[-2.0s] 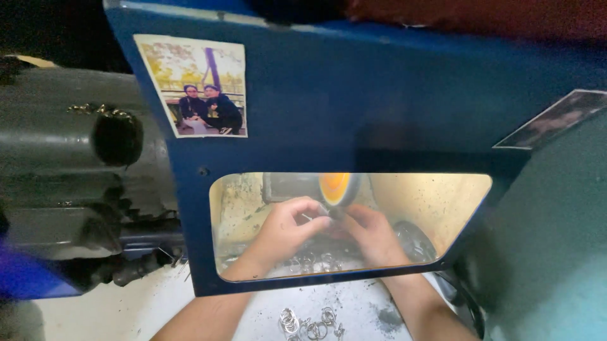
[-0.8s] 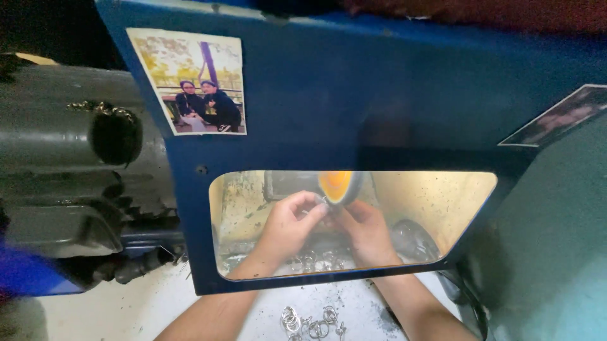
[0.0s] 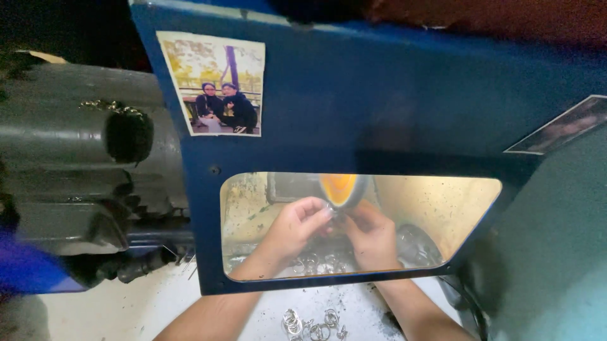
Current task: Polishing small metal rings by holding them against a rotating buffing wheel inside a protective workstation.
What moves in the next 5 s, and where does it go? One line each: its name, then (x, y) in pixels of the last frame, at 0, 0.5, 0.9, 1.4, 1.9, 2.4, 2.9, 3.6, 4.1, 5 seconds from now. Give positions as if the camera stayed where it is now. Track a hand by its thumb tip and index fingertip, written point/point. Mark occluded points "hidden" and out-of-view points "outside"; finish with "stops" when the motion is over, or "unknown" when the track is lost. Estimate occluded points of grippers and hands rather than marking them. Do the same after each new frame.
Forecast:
left hand: (333, 210)/(334, 211) (333, 216)/(334, 220) (334, 220)/(332, 225) (329, 211)/(331, 214) (336, 220)/(331, 220) (335, 211)/(339, 215) (337, 214)/(339, 218) (335, 222)/(333, 217) (334, 215)/(336, 213) (335, 221)/(335, 225)
right hand: (336, 213)/(335, 208) (337, 218)/(339, 210) (339, 227)/(335, 218) (333, 212)/(329, 212) (336, 222)/(329, 212) (339, 212)/(335, 208) (338, 211)/(333, 212) (334, 228)/(336, 218) (337, 222)/(338, 216) (340, 224)/(341, 214)

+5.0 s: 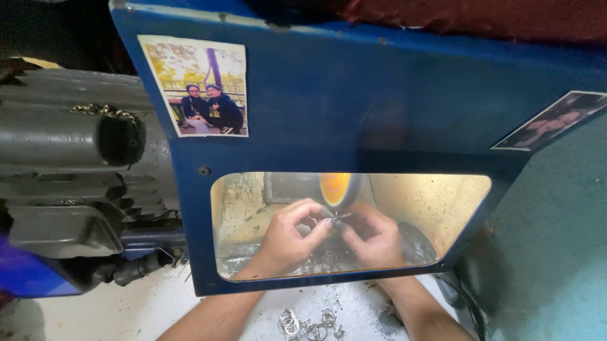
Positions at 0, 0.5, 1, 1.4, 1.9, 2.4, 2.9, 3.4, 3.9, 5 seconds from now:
left hand: (331, 220)/(331, 224) (328, 216)/(332, 220) (330, 216)/(335, 211) (335, 224)/(331, 224) (333, 226)/(331, 219) (335, 224)/(331, 223) (335, 215)/(329, 214) (335, 222)/(335, 215) (340, 219)/(337, 214) (343, 227)/(344, 228)
right hand: (336, 223)/(337, 214) (337, 221)/(342, 210) (335, 220)/(339, 212) (340, 233)/(339, 226) (334, 230)/(333, 228) (336, 223)/(337, 220) (339, 213)/(339, 211) (340, 218)/(341, 209) (341, 215)/(344, 214) (342, 233)/(341, 233)

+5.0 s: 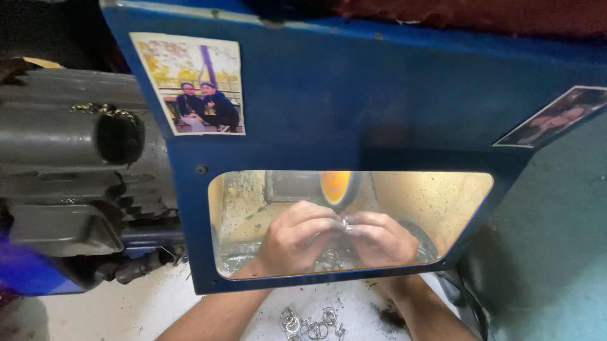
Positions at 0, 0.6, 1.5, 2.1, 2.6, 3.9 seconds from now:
small silver metal ring: (344, 224) (346, 229) (338, 213) (338, 212) (332, 227) (334, 217)
left hand: (342, 226)/(343, 228) (338, 233)/(341, 230) (334, 214)/(332, 217) (334, 213)/(331, 217) (329, 225)/(330, 220) (327, 218)/(326, 216)
right hand: (342, 232)/(341, 232) (344, 233)/(346, 229) (340, 214)/(344, 206) (339, 213)/(343, 207) (338, 230)/(335, 224) (333, 218)/(332, 208)

